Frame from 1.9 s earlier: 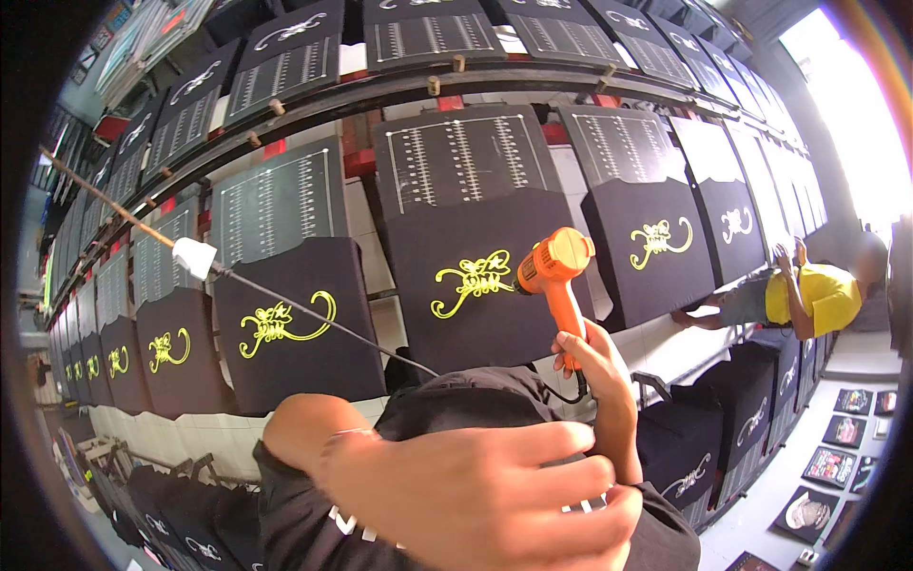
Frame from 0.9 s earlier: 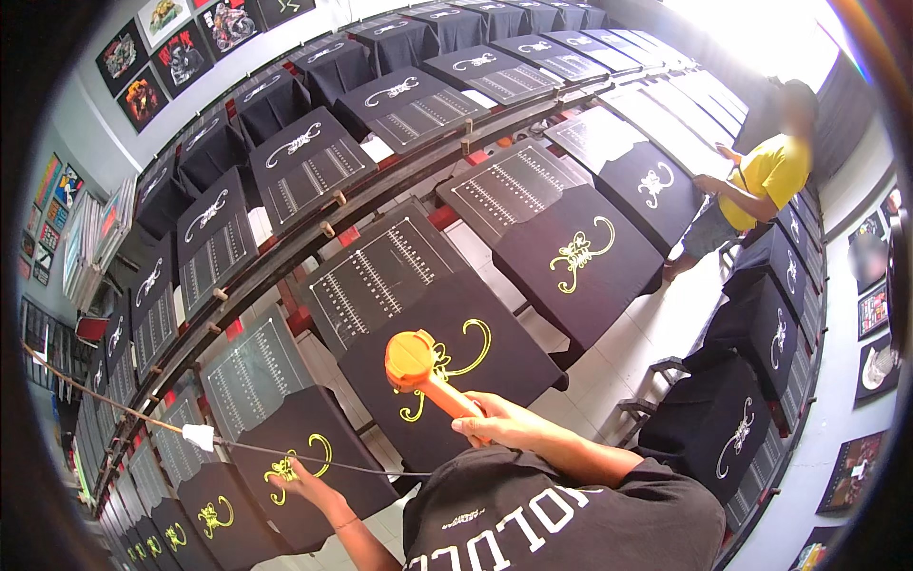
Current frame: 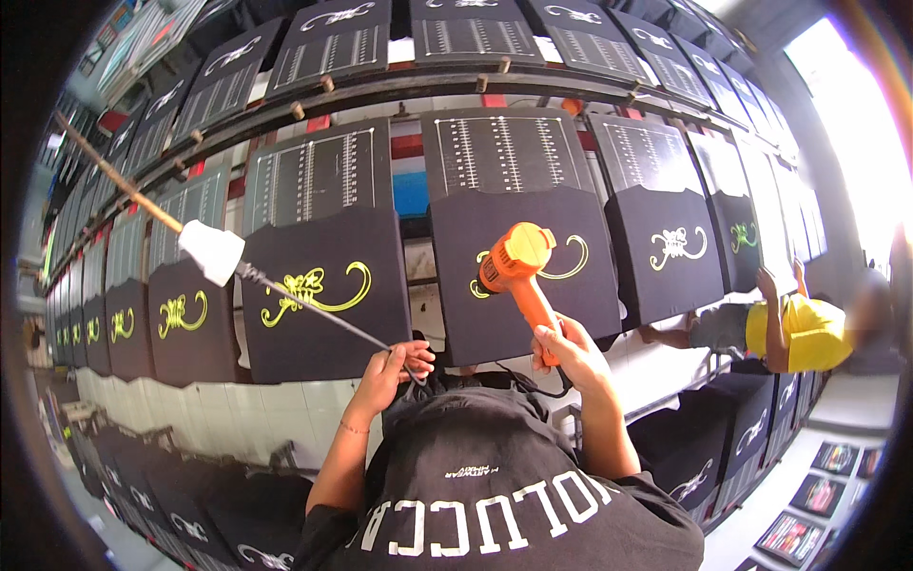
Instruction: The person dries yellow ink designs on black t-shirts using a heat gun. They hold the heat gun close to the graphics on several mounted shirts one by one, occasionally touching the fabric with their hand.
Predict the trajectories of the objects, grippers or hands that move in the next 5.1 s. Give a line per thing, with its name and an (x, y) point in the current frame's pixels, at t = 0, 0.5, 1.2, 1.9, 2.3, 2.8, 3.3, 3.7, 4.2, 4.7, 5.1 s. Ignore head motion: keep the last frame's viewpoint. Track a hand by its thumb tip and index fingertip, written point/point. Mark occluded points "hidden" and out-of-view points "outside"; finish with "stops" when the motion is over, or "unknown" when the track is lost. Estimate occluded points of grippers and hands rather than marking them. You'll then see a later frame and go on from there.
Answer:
orange heat gun: (521, 274) (508, 267) (498, 268) (532, 257) (531, 253) (529, 237) (502, 239) (521, 233) (543, 256) (541, 251) (538, 227)
power cord with white plug: (248, 271) (229, 281) (236, 270) (240, 266) (242, 263) (247, 257) (244, 258) (243, 259) (243, 260) (239, 263) (248, 253)
left hand: (395, 343)/(421, 344) (362, 342)/(372, 343) (373, 336)/(374, 340) (372, 335)/(373, 340) (372, 335)/(373, 340) (374, 335)/(374, 340) (376, 336)/(375, 341) (378, 336)/(377, 340) (377, 336)/(375, 339) (362, 339)/(361, 344) (365, 337)/(365, 344)
right hand: (537, 325)/(536, 332) (534, 316)/(533, 322) (527, 317)/(527, 322) (554, 306)/(553, 313) (553, 300)/(553, 307) (550, 282)/(552, 292) (529, 285)/(531, 292) (539, 283)/(541, 291) (565, 301)/(565, 310) (574, 292)/(573, 301) (566, 270)/(568, 280)

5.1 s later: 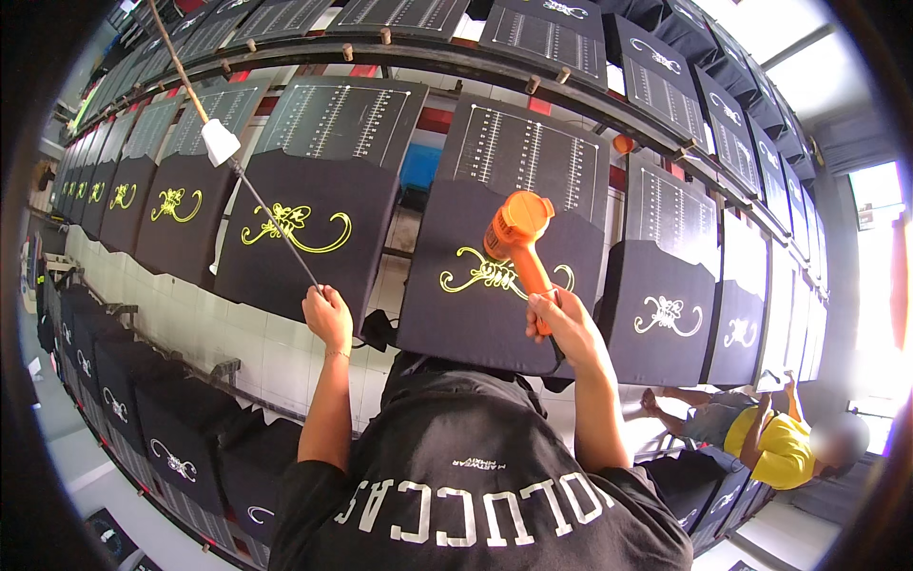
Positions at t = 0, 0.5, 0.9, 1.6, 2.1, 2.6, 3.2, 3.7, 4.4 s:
orange heat gun: (521, 240) (525, 258) (537, 246) (533, 271) (545, 277) (554, 246) (557, 254) (552, 259) (526, 270)
right hand: (532, 293)/(531, 305) (532, 314)/(530, 323) (536, 300)/(535, 310) (536, 327)/(533, 334) (544, 331)/(542, 338) (551, 297)/(547, 307) (554, 304)/(550, 315) (552, 310)/(548, 320) (532, 328)/(529, 334)

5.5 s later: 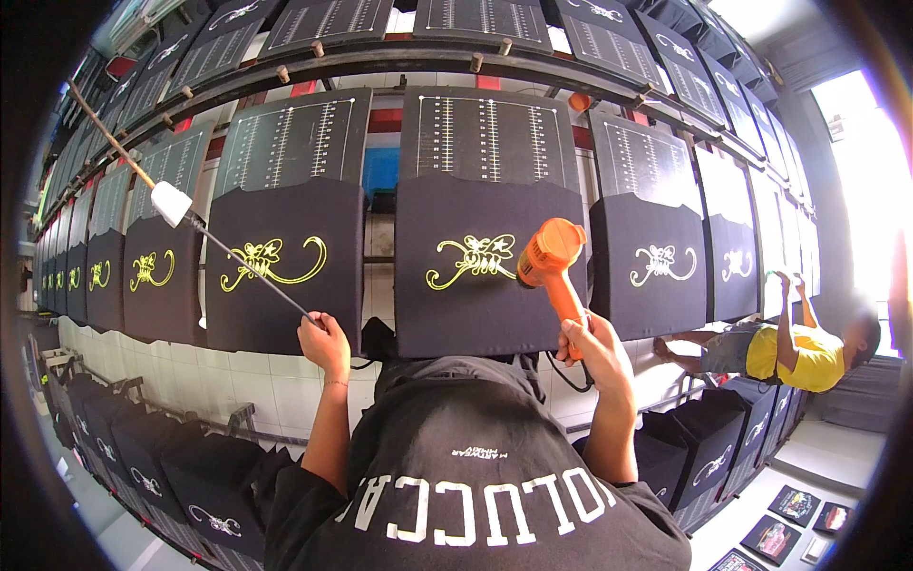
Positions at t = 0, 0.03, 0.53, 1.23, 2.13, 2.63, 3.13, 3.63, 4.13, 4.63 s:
orange heat gun: (552, 266) (553, 266) (576, 265) (599, 247) (584, 222) (581, 223) (596, 249) (552, 258) (686, 261) (683, 263)
power cord with white plug: (195, 223) (196, 222) (192, 222) (188, 215) (188, 217) (189, 216) (188, 220) (180, 235) (405, 150) (358, 193)
left hand: (323, 314)/(320, 317) (323, 314)/(320, 317) (321, 314)/(318, 318) (309, 307)/(308, 313) (313, 307)/(311, 316) (314, 307)/(311, 315) (313, 306)/(310, 315) (329, 329)/(340, 338) (559, 303)/(561, 317) (504, 307)/(492, 312)
right hand: (564, 322)/(563, 328) (565, 322)/(564, 329) (585, 318)/(584, 325) (609, 297)/(606, 306) (604, 269)/(600, 279) (599, 272)/(596, 280) (611, 298)/(606, 307) (577, 312)/(566, 311) (699, 302)/(690, 308) (701, 300)/(694, 304)

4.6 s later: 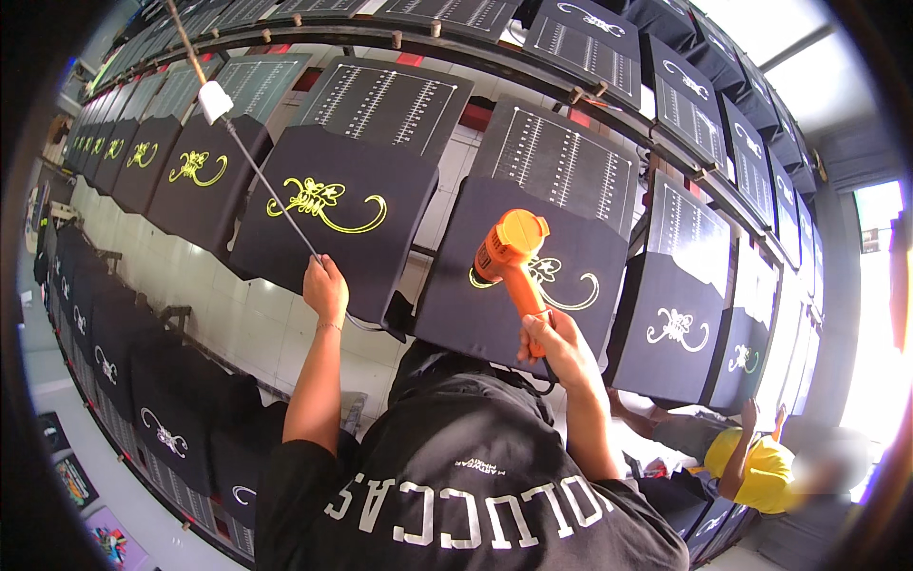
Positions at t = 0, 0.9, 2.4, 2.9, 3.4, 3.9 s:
orange heat gun: (512, 258) (494, 264) (526, 230) (540, 235) (549, 252) (557, 249)
right hand: (526, 318)/(524, 325) (514, 326)/(513, 330) (538, 285)/(538, 297) (549, 293)/(547, 303) (559, 310)/(553, 314) (565, 305)/(562, 315)

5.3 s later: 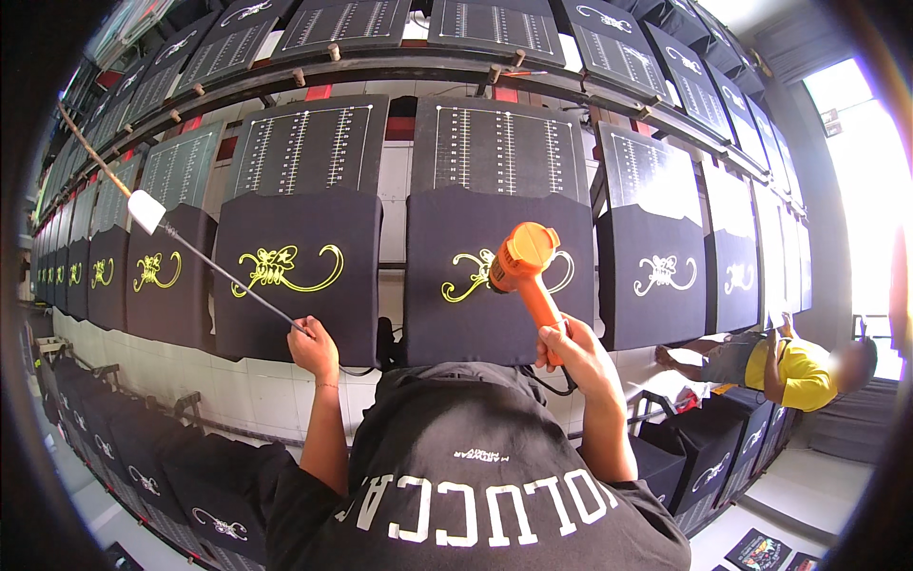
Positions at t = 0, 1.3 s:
orange heat gun: (525, 271) (547, 239)
right hand: (542, 327)/(541, 334) (555, 292)/(552, 304)

